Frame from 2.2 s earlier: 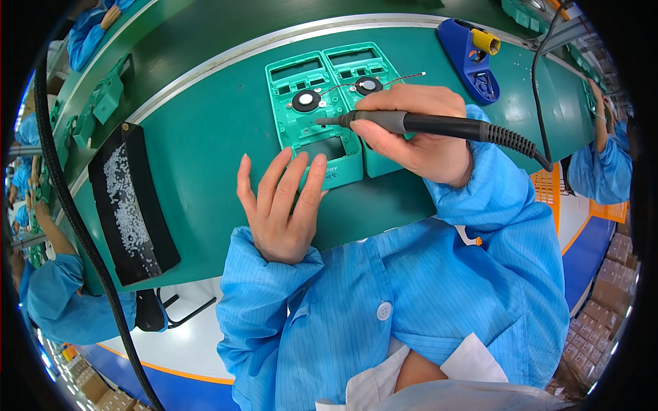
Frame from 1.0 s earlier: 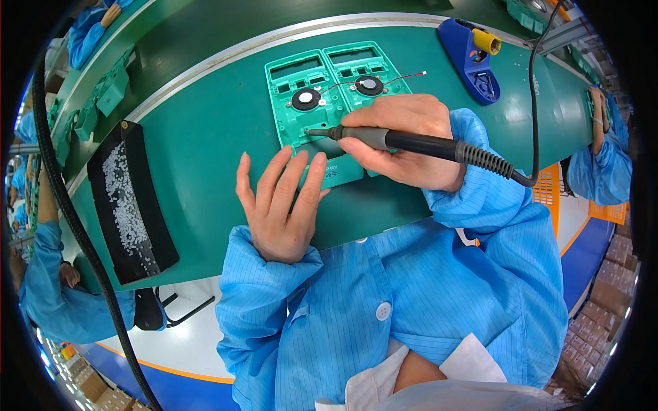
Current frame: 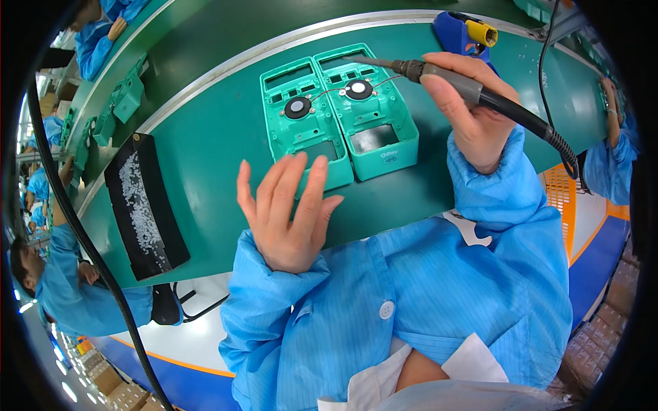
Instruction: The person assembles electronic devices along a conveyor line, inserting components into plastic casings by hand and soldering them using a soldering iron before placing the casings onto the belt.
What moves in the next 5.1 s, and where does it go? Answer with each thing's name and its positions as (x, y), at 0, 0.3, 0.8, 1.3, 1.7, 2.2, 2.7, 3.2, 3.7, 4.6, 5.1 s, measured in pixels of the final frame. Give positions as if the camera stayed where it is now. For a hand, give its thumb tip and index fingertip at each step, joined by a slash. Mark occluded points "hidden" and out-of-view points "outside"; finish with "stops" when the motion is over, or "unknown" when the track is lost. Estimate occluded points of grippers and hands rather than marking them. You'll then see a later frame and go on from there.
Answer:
soldering iron: (479, 94) (483, 76) (494, 80) (472, 81) (467, 81) (457, 80) (456, 82) (452, 85) (458, 104) (477, 121) (451, 133)
pair of green plastic casings: (336, 117) (338, 110) (309, 16) outside outside outside outside outside outside hidden hidden
pair of green plastic casings: (128, 95) (128, 95) (128, 95) (128, 95) (128, 95) (133, 90) (138, 84) (176, 74) (309, 121) (321, 132) (324, 131)
left hand: (330, 200)/(320, 161) (356, 191)/(357, 148) (310, 62)/(308, 41) (282, 6)/outside (119, 124)/(109, 113) (122, 132)/(116, 112) (148, 109)/(139, 94) (199, 117)/(185, 100) (327, 194)/(323, 180) (362, 199)/(358, 174) (358, 198)/(360, 174)
right hand: (419, 87)/(424, 61) (452, 72)/(459, 39) (473, 78)/(479, 49) (453, 84)/(456, 58) (452, 104)/(451, 68) (443, 99)/(445, 66) (440, 98)/(442, 69) (435, 97)/(436, 68) (432, 99)/(435, 72) (431, 116)/(430, 108) (397, 130)/(399, 120)

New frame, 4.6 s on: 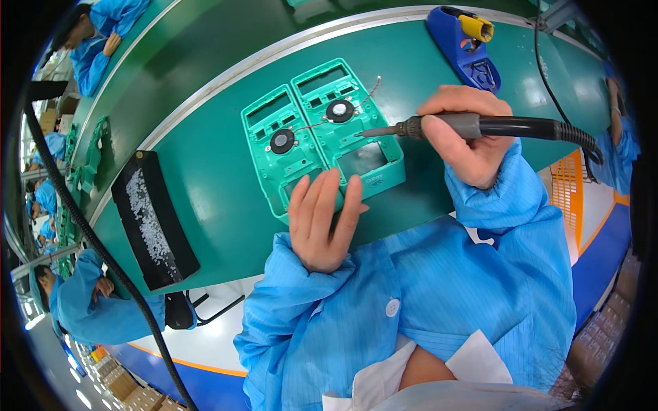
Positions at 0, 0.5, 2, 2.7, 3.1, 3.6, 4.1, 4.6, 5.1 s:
soldering iron: (473, 126) (447, 138) (442, 128) (441, 143) (437, 144) (435, 150) (450, 143) (421, 140) (369, 160)
right hand: (425, 124)/(424, 115) (391, 138)/(394, 128) (387, 132)/(391, 122) (385, 146)/(391, 136) (383, 142)/(385, 131) (384, 145)/(386, 134) (393, 143)/(396, 132) (353, 155)/(355, 139) (316, 181)/(312, 156)

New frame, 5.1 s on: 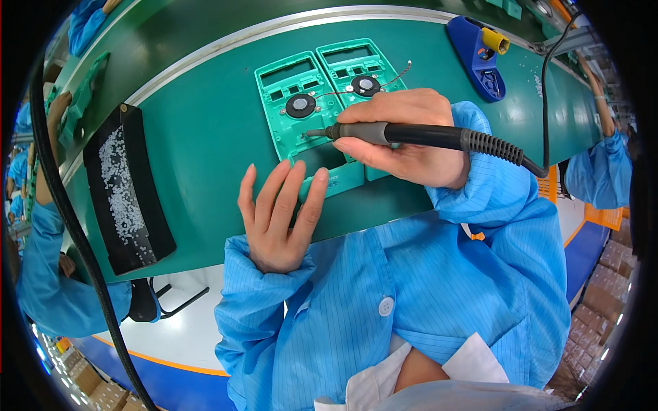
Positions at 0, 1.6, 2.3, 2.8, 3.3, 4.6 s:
soldering iron: (403, 134) (404, 142) (401, 149) (402, 149) (463, 113) (510, 80)
pair of green plastic casings: (335, 117) (335, 118) (336, 119) (336, 119) (337, 114) outside
left hand: (316, 200)/(318, 174) (315, 199)/(321, 174) (316, 199)/(320, 174) (318, 199)/(321, 173) (311, 200)/(316, 173) (319, 35)/(319, 12)
right hand: (341, 149)/(343, 121) (343, 155)/(345, 130) (342, 158)/(344, 131) (343, 160)/(345, 133) (400, 113)/(402, 81) (492, 81)/(496, 60)

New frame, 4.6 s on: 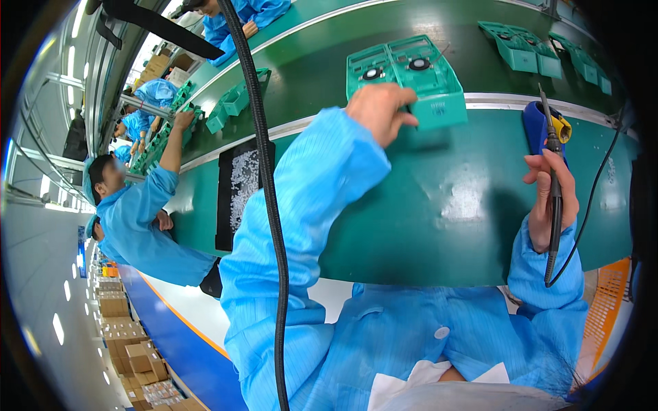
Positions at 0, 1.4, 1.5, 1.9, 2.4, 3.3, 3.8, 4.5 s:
soldering iron: (555, 170) (505, 180) (504, 178) (487, 166) (486, 165) (484, 166) (491, 164) (534, 185)
pair of green plastic casings: (403, 82) (426, 49) stops
pair of green plastic casings: (241, 97) (243, 90) (243, 92) (248, 92) (242, 100) (263, 89) (345, 133) (410, 165)
left hand: (410, 122)/(410, 102) (260, 108)/(251, 92) (248, 115)/(243, 97) (253, 115)/(249, 97) (243, 104)/(232, 103) (262, 108)/(250, 105) (344, 183)/(335, 166) (417, 227)/(413, 195)
right hand: (539, 171)/(544, 149) (491, 183)/(489, 168) (490, 183)/(488, 167) (474, 175)/(472, 158) (473, 174)/(471, 157) (470, 172)/(467, 152) (478, 161)/(475, 145) (489, 179)/(501, 139)

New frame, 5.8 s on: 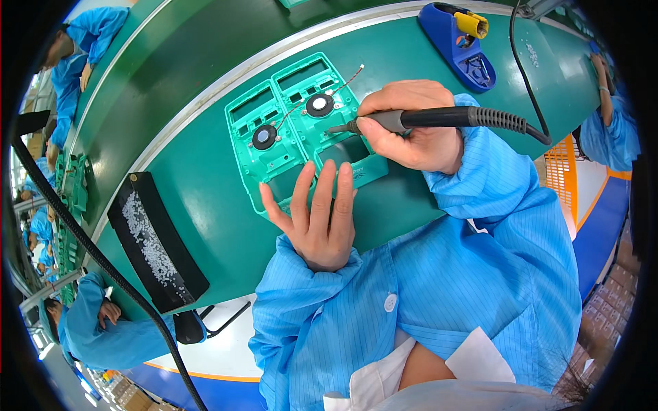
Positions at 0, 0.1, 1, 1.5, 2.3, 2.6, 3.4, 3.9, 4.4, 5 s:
soldering iron: (416, 118) (416, 118) (414, 117) (426, 124) (435, 125) (425, 131) (421, 135) (451, 105) (349, 145) (349, 145)
left hand: (353, 191)/(342, 167) (352, 191)/(342, 168) (353, 192)/(343, 167) (352, 191)/(343, 167) (353, 191)/(344, 167) (353, 191)/(345, 166) (354, 191)/(345, 166) (347, 200)/(331, 176) (308, 210)/(296, 188) (309, 209)/(295, 188)
right hand: (361, 124)/(363, 117) (360, 125)/(362, 117) (362, 123)/(362, 118) (369, 124)/(371, 117) (373, 128)/(376, 120) (365, 133)/(368, 121) (363, 134)/(367, 126) (376, 109)/(375, 99) (297, 170)/(291, 150) (301, 170)/(297, 149)

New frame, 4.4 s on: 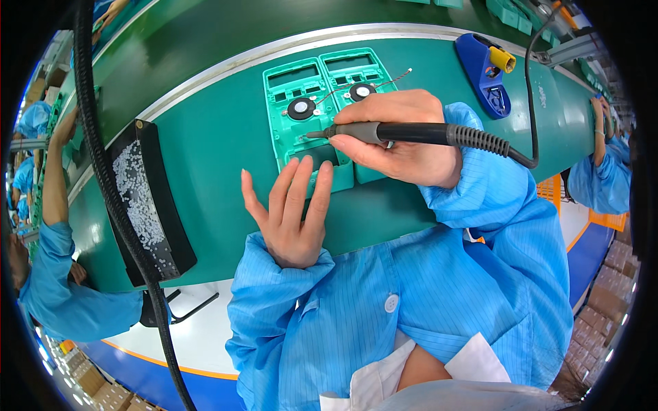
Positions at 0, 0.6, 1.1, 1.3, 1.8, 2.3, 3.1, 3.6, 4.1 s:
soldering iron: (396, 132) (391, 132) (392, 131) (392, 130) (406, 138) (395, 146) (395, 150) (437, 128) (470, 99)
pair of green plastic casings: (333, 119) (332, 120) (332, 119) (332, 119) (332, 120) (333, 121) (335, 120) (336, 120) (348, 117)

